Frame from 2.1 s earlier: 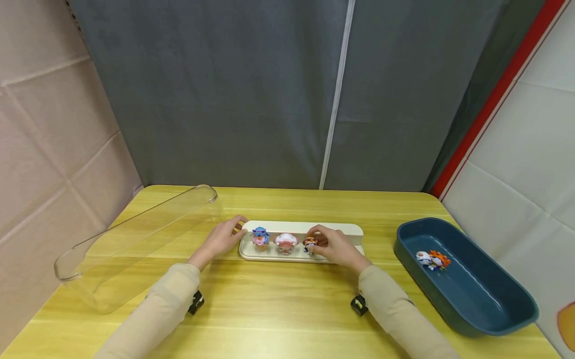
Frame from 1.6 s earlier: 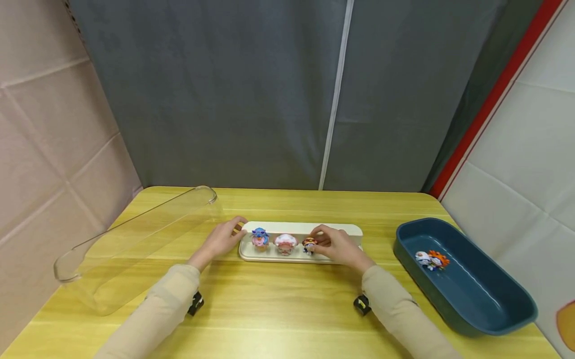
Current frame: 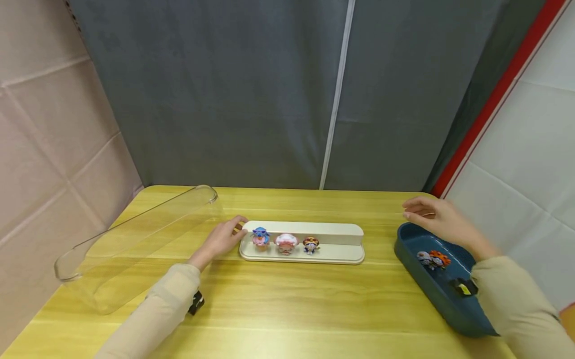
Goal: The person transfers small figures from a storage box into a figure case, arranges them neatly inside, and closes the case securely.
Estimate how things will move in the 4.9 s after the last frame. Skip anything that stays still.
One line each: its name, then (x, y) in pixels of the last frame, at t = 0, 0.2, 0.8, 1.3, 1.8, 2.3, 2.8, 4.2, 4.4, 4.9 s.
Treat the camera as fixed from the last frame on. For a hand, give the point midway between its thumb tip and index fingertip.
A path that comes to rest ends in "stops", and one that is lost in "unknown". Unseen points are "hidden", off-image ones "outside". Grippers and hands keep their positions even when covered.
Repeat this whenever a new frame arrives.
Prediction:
small figure with orange hat: (438, 259) (438, 259) (438, 259) (438, 259) (438, 259) (438, 259) (438, 259) (440, 231) (434, 227) (410, 219)
right hand: (406, 213) (419, 215) (430, 233) (438, 248) (443, 259) (442, 262) (441, 263) (446, 233) (439, 227) (413, 218)

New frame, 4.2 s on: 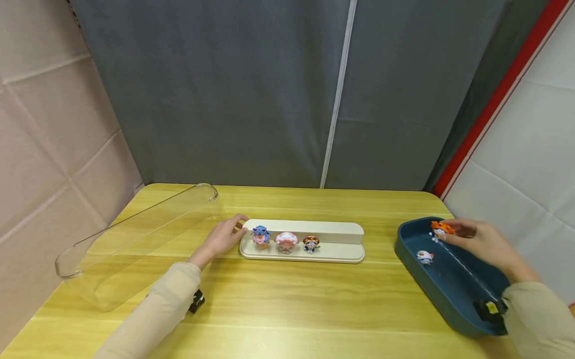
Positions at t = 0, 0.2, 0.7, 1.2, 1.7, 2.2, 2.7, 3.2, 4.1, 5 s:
small figure with orange hat: (440, 230) (434, 226) (410, 218) (380, 217) (360, 224) (348, 231) (339, 241) (333, 245) stops
right hand: (447, 232) (440, 227) (413, 217) (382, 215) (361, 223) (349, 232) (339, 242) (333, 247) (332, 246) (342, 237)

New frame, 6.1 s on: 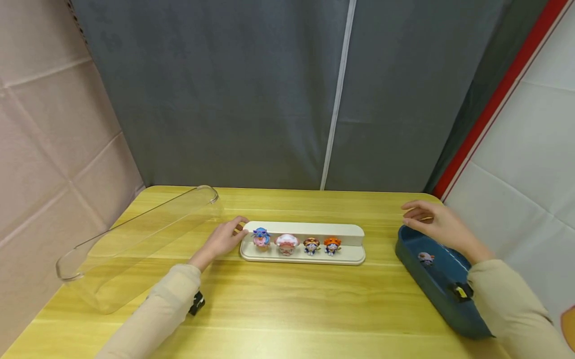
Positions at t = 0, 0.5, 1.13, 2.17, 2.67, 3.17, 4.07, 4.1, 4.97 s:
small white figure: (426, 258) (426, 258) (426, 258) (424, 258) (424, 258) (426, 256) (440, 242) (440, 242) (420, 227)
right hand: (404, 217) (429, 228) (433, 250) (425, 259) (423, 260) (424, 257) (440, 241) (440, 241) (419, 227)

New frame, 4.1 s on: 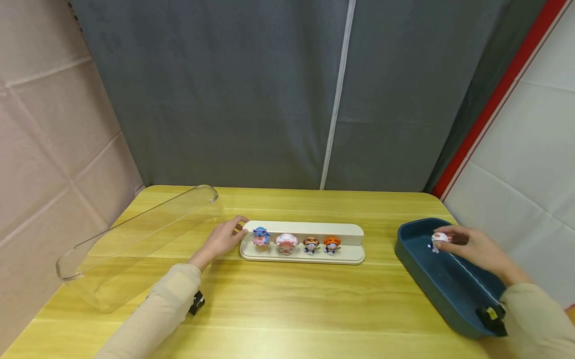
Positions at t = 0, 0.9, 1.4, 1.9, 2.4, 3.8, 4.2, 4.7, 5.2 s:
small white figure: (439, 241) (419, 227) (400, 227) (376, 229) (364, 238) (351, 246) stops
right hand: (439, 240) (419, 227) (399, 225) (374, 229) (361, 238) (348, 248) (349, 246) (352, 245) (363, 248)

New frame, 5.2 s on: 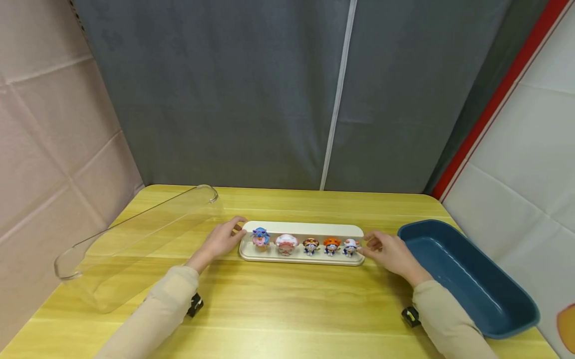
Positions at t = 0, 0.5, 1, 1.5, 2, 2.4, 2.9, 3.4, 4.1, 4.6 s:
clear plastic case cover: (140, 244) (140, 244) (140, 244) (140, 244) (140, 244) (140, 244) (140, 244) (141, 244) (148, 231) (153, 204)
left hand: (245, 227) (237, 222) (227, 211) (203, 203) (171, 209) (166, 216) (167, 221) (167, 221) (168, 211) (175, 188)
right hand: (363, 249) (362, 257) stops

